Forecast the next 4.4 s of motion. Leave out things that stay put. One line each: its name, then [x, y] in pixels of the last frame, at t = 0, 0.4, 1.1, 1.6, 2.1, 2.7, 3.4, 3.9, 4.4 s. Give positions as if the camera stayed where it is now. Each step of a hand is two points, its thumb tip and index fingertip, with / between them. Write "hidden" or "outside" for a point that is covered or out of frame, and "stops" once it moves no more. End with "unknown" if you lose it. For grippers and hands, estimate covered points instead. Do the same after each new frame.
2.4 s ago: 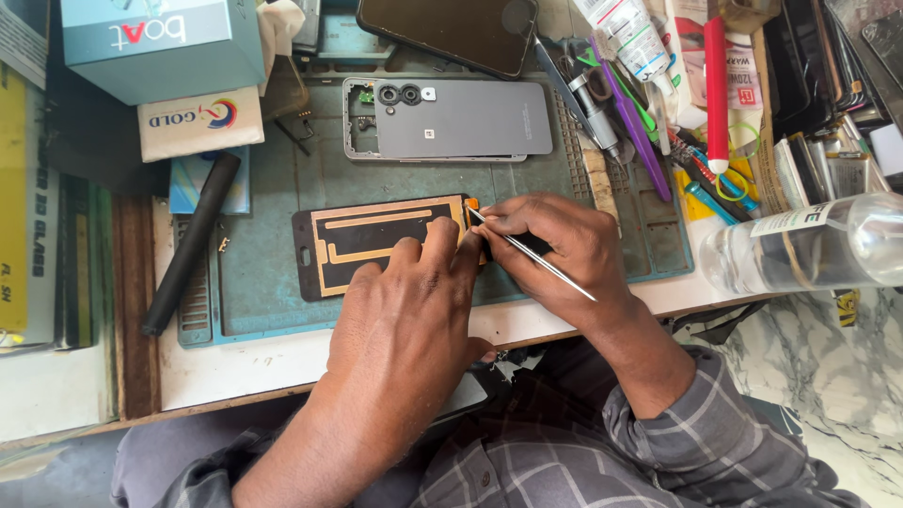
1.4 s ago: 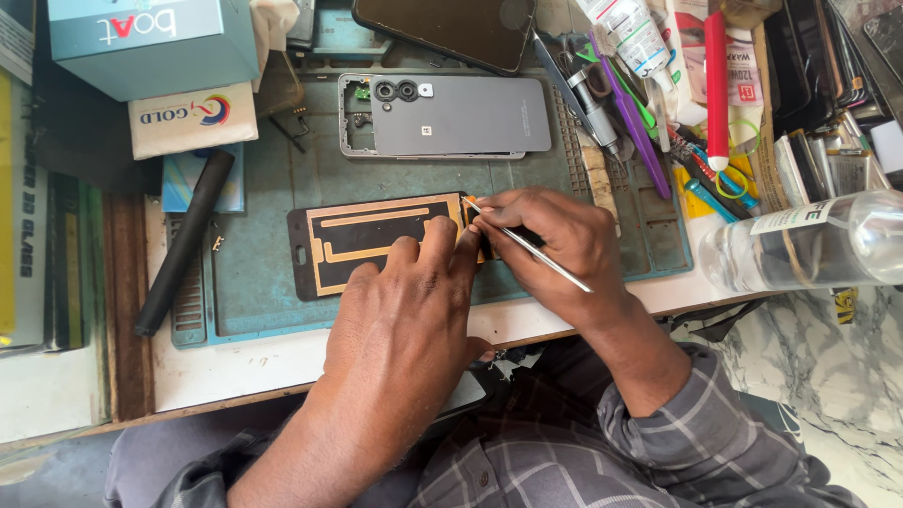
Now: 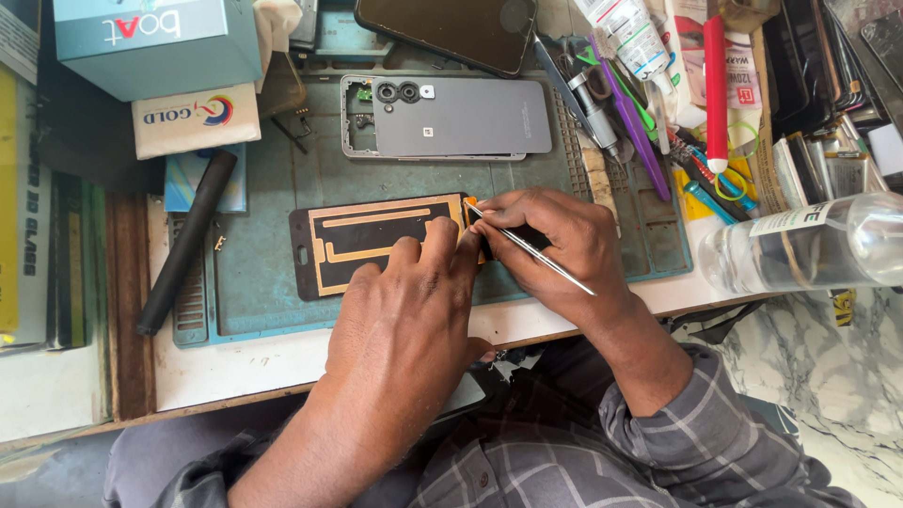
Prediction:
silver metal tweezers: [531, 250] [532, 247] [532, 246] [537, 252] [542, 249] [563, 286] [585, 229] [565, 223] [557, 238]
left hand: [486, 357]/[455, 233] [489, 354]/[455, 232] [484, 357]/[455, 237] [483, 358]/[461, 229] [480, 353]/[465, 226] [459, 261]/[457, 250] [473, 457]/[476, 438] [482, 401]/[474, 378] [451, 301]/[442, 253]
right hand: [481, 227]/[497, 216] [485, 223]/[495, 211] [485, 222]/[496, 213] [487, 226]/[500, 219] [490, 220]/[507, 214] [491, 280]/[510, 264] [530, 214]/[541, 200] [511, 214]/[521, 185] [502, 218]/[507, 202]

